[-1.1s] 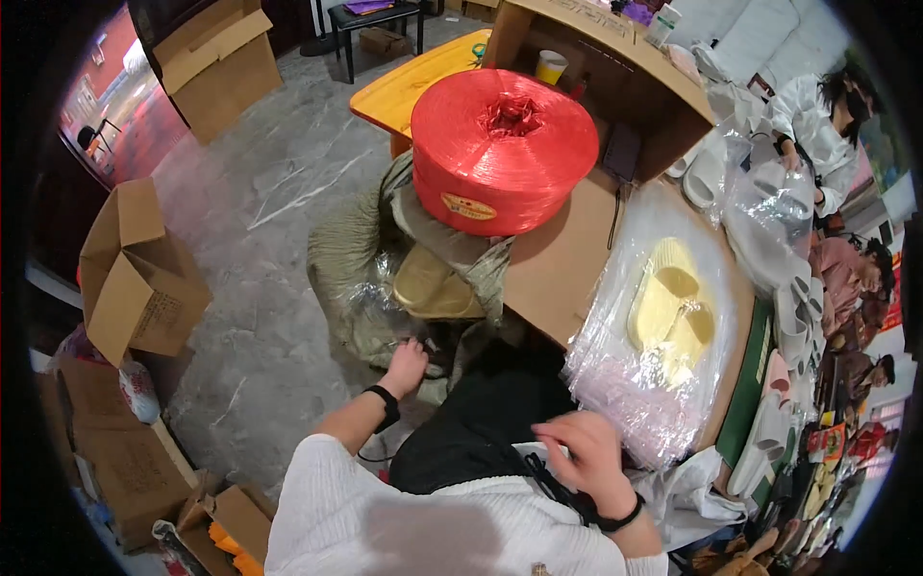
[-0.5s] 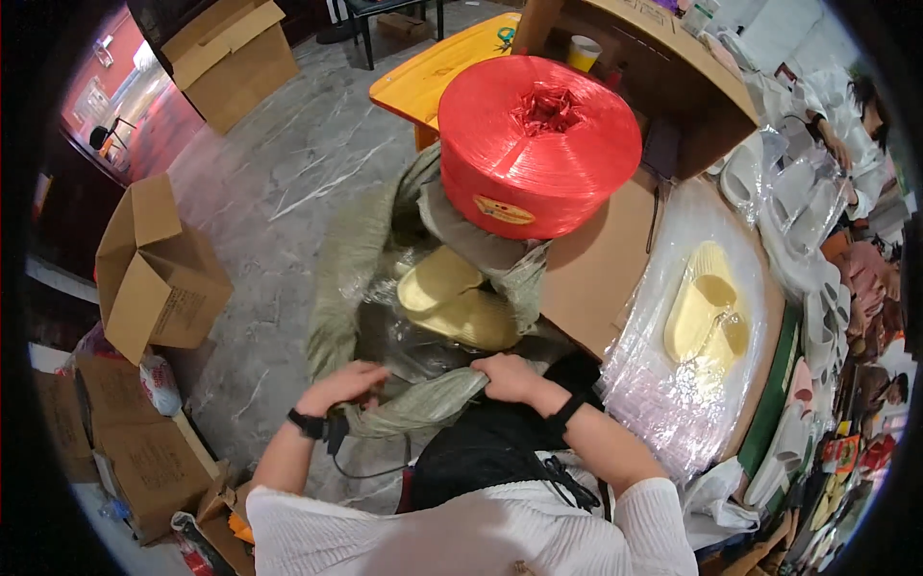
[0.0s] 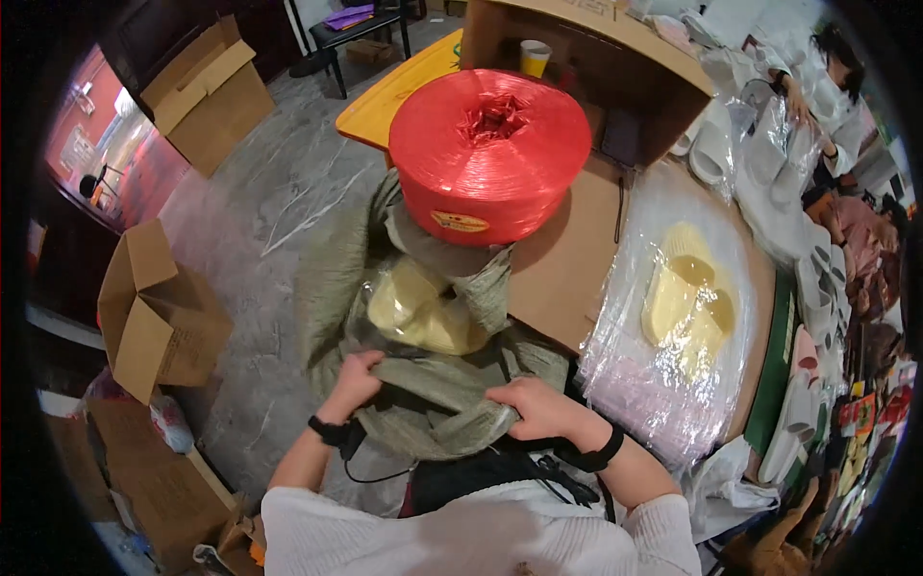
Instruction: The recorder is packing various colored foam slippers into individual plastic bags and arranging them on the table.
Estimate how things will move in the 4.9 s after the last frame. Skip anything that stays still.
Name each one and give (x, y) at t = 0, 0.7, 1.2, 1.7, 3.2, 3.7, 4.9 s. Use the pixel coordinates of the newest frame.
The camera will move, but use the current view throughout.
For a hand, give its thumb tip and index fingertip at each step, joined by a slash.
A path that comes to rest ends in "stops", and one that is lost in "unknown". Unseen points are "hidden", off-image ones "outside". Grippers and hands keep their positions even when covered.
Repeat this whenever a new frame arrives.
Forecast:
green woven sack: (397, 346) (388, 342) (385, 336) (392, 348) (434, 348) (642, 485) (642, 485)
left hand: (384, 379)/(383, 371) (390, 423)/(401, 407) (389, 391)/(394, 384) (287, 246)/(282, 240) (388, 317)/(394, 284) (614, 369)/(647, 322) (560, 355)/(588, 340)
right hand: (507, 425)/(481, 401) (479, 397)/(462, 377) (486, 404)/(474, 387) (487, 409)/(481, 395) (482, 406)/(467, 373) (740, 417)/(746, 405) (702, 433)/(710, 413)

